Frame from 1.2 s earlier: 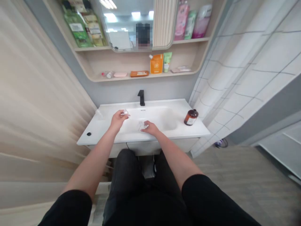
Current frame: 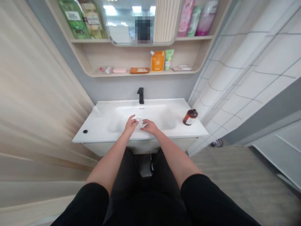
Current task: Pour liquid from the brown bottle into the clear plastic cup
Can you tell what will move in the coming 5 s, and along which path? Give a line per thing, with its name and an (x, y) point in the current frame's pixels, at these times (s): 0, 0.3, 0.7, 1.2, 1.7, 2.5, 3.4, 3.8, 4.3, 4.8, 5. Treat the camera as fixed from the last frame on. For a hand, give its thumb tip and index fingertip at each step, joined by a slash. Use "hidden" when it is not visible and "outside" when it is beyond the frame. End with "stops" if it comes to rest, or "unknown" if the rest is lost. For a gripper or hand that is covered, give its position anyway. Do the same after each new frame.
black bottle cap: (86, 131) (86, 131) (86, 131) (86, 131) (86, 131) (86, 131) (86, 131) (86, 131) (86, 131) (87, 132) (99, 128)
clear plastic bottle: (141, 124) (141, 124) (140, 124) (140, 124) (141, 125) (141, 125) (117, 119) (95, 115) (97, 117) stops
white pump top: (138, 120) (138, 120) (138, 120) (138, 121) (139, 120) (138, 120) (113, 119) (91, 115) (94, 111) stops
left hand: (138, 122)/(136, 116) (139, 123)/(135, 116) (138, 122)/(134, 115) (138, 123)/(134, 114) (139, 123)/(136, 116) (140, 123)/(138, 117) (119, 121)/(112, 116) (101, 120)/(90, 117) (89, 132)/(82, 132) (92, 133)/(88, 134) (103, 129)/(99, 129)
right hand: (140, 130)/(142, 122) (140, 129)/(142, 121) (140, 130)/(142, 121) (140, 129)/(141, 120) (140, 130)/(142, 120) (140, 130)/(142, 120) (143, 124)/(143, 124) stops

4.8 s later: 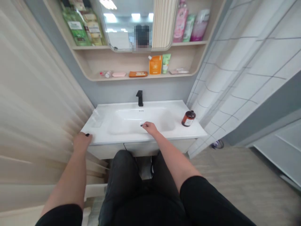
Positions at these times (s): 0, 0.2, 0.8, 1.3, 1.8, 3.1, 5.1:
brown bottle: (188, 119) (188, 119) (188, 119) (188, 120) (182, 120) (150, 157) (85, 134)
black bottle cap: (87, 135) (99, 130) (129, 129) (130, 130) (130, 129) (151, 148) (80, 127)
left hand: (92, 135)/(88, 136) (102, 132)/(99, 131) (132, 130)/(132, 129) (132, 130)/(131, 130) (132, 130)/(131, 130) (148, 146)/(150, 143) (92, 128)/(80, 124)
right hand: (143, 127)/(143, 128) (143, 126)/(143, 127) (149, 125)/(149, 122) (184, 120)/(196, 114) (176, 121)/(183, 116) (143, 159)/(147, 143) (168, 128)/(168, 126)

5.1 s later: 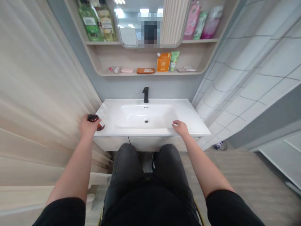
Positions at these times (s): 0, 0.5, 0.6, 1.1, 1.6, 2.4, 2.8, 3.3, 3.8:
left hand: (101, 120)/(90, 115) (103, 106)/(98, 103) (106, 106)/(103, 105) (116, 109)/(115, 108) (150, 122)/(149, 121) (154, 129)/(147, 116) (154, 129)/(147, 117) (149, 126)/(148, 117) (148, 119)/(148, 114)
right hand: (173, 125)/(172, 123) (173, 124)/(172, 125) (173, 124)/(172, 124) (173, 124)/(172, 125) (150, 132)/(151, 117) (147, 133)/(149, 125) stops

